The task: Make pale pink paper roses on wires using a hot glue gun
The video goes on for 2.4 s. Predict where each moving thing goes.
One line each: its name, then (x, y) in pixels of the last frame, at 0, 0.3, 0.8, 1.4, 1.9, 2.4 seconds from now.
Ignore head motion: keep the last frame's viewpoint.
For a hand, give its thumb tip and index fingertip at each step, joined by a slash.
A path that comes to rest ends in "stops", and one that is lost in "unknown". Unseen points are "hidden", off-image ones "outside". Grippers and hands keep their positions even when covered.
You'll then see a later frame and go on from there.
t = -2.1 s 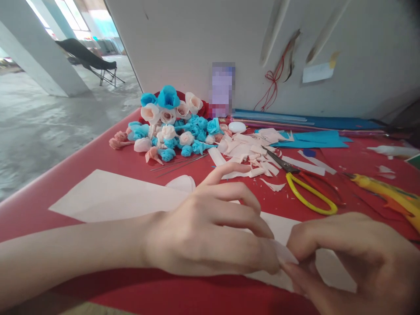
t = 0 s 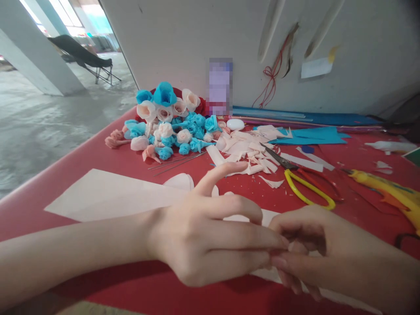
pale pink paper rosebud on wire: hidden hidden hidden (270, 226) (264, 228) (255, 222)
left hand: (254, 257)/(259, 258) (254, 252)/(265, 260) (259, 256)/(266, 257) (277, 269)/(267, 252) (262, 231)/(259, 255) (246, 230)/(249, 244)

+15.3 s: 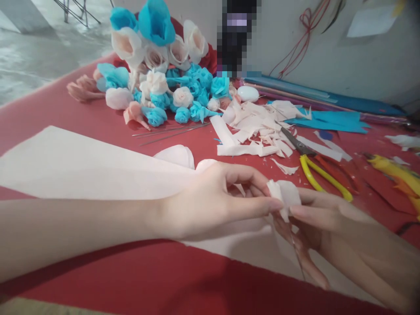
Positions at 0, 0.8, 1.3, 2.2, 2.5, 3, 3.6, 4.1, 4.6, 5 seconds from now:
pale pink paper rosebud on wire: (285, 198) (279, 198) (274, 198) (274, 192) (272, 191) (272, 192) (271, 190) (281, 188) (283, 190) (282, 197)
left hand: (284, 206)/(271, 210) (283, 208)/(270, 209) (279, 205)/(268, 210) (282, 195)/(268, 198) (280, 196)/(268, 198) (274, 196)/(265, 198) (277, 198)/(269, 198) (281, 201)/(286, 204) (295, 205)/(276, 202) (298, 212)/(281, 208)
right hand: (283, 211)/(278, 221) (272, 218)/(279, 235) (282, 211)/(276, 233) (278, 206)/(275, 206) (269, 207)/(268, 213) (278, 202)/(273, 218) (270, 206)/(264, 209) (278, 203)/(273, 208) (285, 209)/(278, 219) (288, 218)/(281, 236)

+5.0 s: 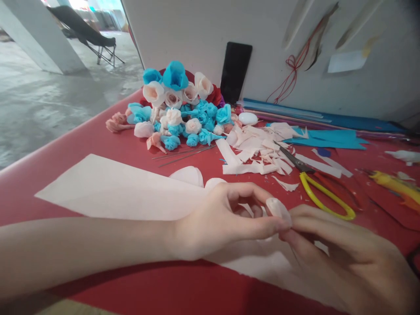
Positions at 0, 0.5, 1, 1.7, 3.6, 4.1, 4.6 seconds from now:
pale pink paper rosebud on wire: (279, 212) (275, 211) (275, 214) (276, 215) (259, 215) (256, 211) (259, 207)
left hand: (291, 225)/(278, 222) (290, 224)/(280, 225) (292, 231)/(276, 228) (282, 227)/(278, 210) (267, 218)/(259, 221) (262, 214)/(255, 219) (274, 217)/(258, 216)
right hand: (284, 230)/(281, 248) (280, 231)/(278, 243) (277, 233)/(275, 236) (294, 228)/(290, 245) unknown

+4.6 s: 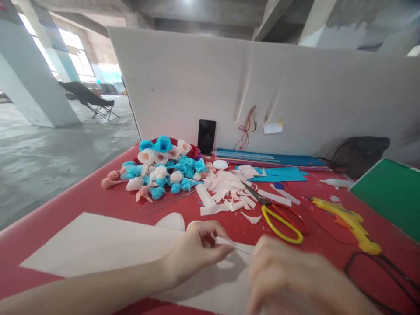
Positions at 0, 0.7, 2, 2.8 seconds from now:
pale pink paper rosebud on wire: (226, 242) (246, 231) stops
left hand: (235, 249)/(227, 251) (251, 236)/(247, 239) (250, 235)/(248, 240) (250, 237)/(247, 243)
right hand: (256, 258)/(246, 249) (258, 240)/(257, 255) (257, 235)/(250, 242) (254, 238)/(254, 248)

